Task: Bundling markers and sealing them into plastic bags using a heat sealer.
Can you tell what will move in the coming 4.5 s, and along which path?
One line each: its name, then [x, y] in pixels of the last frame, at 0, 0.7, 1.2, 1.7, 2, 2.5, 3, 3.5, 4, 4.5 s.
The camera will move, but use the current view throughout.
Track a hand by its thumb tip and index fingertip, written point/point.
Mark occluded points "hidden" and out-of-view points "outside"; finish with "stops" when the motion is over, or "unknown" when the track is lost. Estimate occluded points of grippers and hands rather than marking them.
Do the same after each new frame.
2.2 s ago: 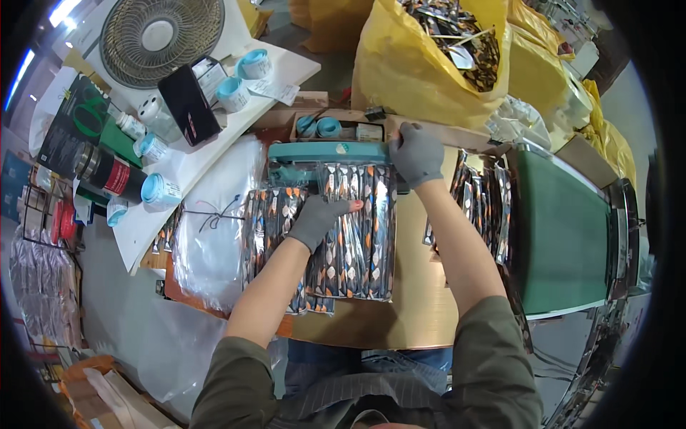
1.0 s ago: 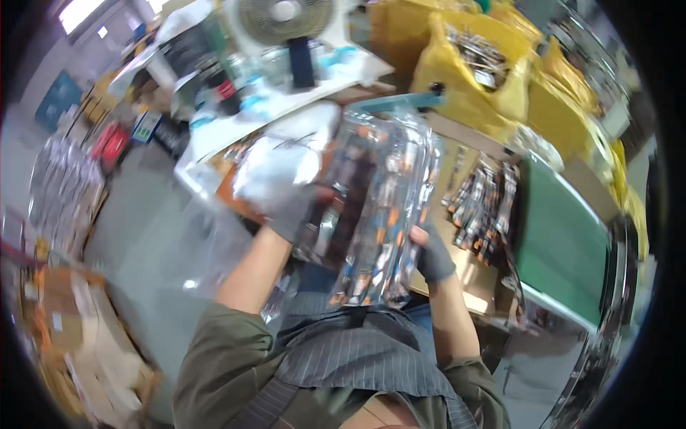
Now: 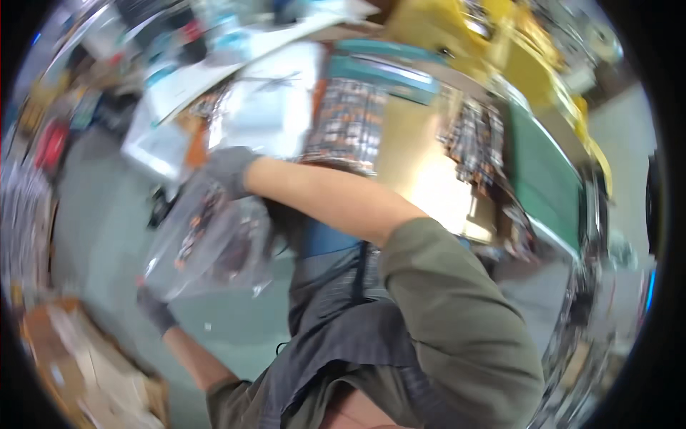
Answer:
large clear plastic sack: [209, 238] [214, 215] stops
torn patterned wrapper: hidden [492, 240] [487, 193] [474, 233] [494, 236] [447, 252] [491, 197] hidden hidden hidden
pair of bare wooden chopsticks: hidden hidden [502, 179] [505, 210] [531, 219] [580, 328] hidden hidden hidden hidden
bundle of patterned wrapped sticks: [475, 137] [475, 137] [475, 137] [475, 137] [475, 137] [475, 137] [475, 137] [475, 137] [475, 137] [465, 150]
left hand: [137, 280]/[149, 280] [358, 177]/[360, 176] [472, 198]/[465, 217] [468, 226]/[469, 249] [490, 239]/[480, 257] [436, 264]/[422, 264] [489, 210]/[473, 211] [477, 117]/[467, 113] [406, 144]/[403, 145] [471, 128]/[445, 128]
right hand: [225, 198]/[213, 175] [487, 225]/[486, 226] [530, 174]/[519, 169] [481, 216]/[469, 210] [540, 213]/[529, 214] [580, 325]/[578, 328] [530, 370]/[534, 377] [527, 245]/[536, 231] [495, 169]/[504, 156] [484, 134]/[483, 152]

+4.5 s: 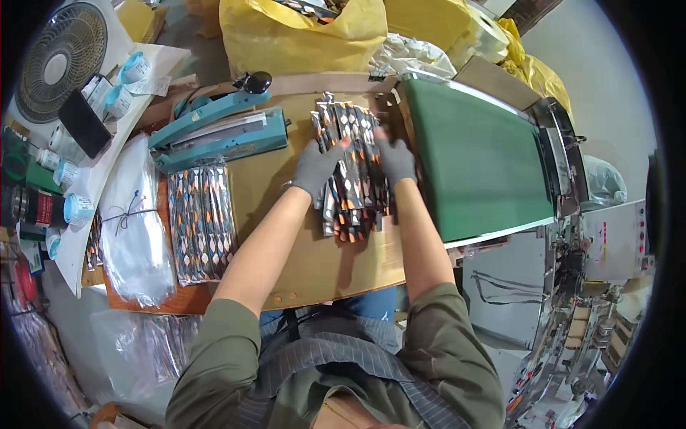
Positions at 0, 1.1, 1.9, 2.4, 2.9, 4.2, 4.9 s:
bundle of patterned wrapped sticks: [353, 166] [296, 331] [289, 317] [297, 323] [287, 315] [319, 215] [297, 216]
small clear plastic bag: hidden hidden [125, 255] [136, 254] [219, 261] [325, 227] [298, 227]
left hand: [344, 145]/[318, 150] [234, 276]/[237, 262] [171, 295]/[188, 303] [135, 238]/[130, 238] [197, 265]/[202, 252] [281, 195]/[284, 180] [250, 224]/[239, 225]
right hand: [372, 135]/[384, 149] [273, 287]/[264, 283] [256, 274]/[238, 238] [275, 279]/[260, 271] [263, 271]/[251, 259] [408, 178]/[407, 170] [383, 193]/[366, 177]

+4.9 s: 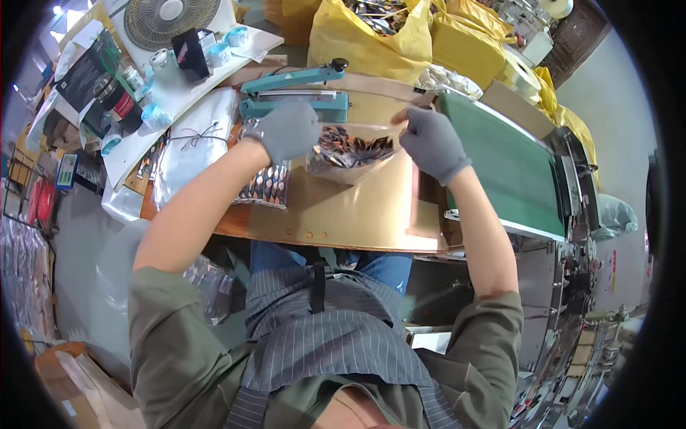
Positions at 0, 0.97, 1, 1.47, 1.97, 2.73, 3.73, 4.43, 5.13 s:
bundle of patterned wrapped sticks: [349, 150] [317, 179] [315, 179] [295, 158] [278, 154] [117, 203] hidden hidden hidden
small clear plastic bag: [350, 150] [316, 172] [315, 172] [295, 153] [279, 151] [116, 202] hidden hidden hidden
thin metal tool: hidden hidden hidden hidden hidden hidden hidden [532, 247] [575, 211]
left hand: [321, 130]/[310, 135] [318, 151]/[315, 145] [316, 149]/[314, 144] [294, 123]/[287, 122] [232, 150]/[227, 150] [111, 286]/[95, 295] [213, 221]/[207, 202] [448, 201]/[455, 192] [509, 203]/[513, 182]
right hand: [412, 127]/[402, 117] [344, 76]/[355, 83] [349, 67]/[359, 76] [336, 81]/[343, 85] [323, 85]/[333, 83] [95, 221]/[98, 203] [331, 190]/[333, 181] [525, 254]/[523, 253] [579, 225]/[580, 227]

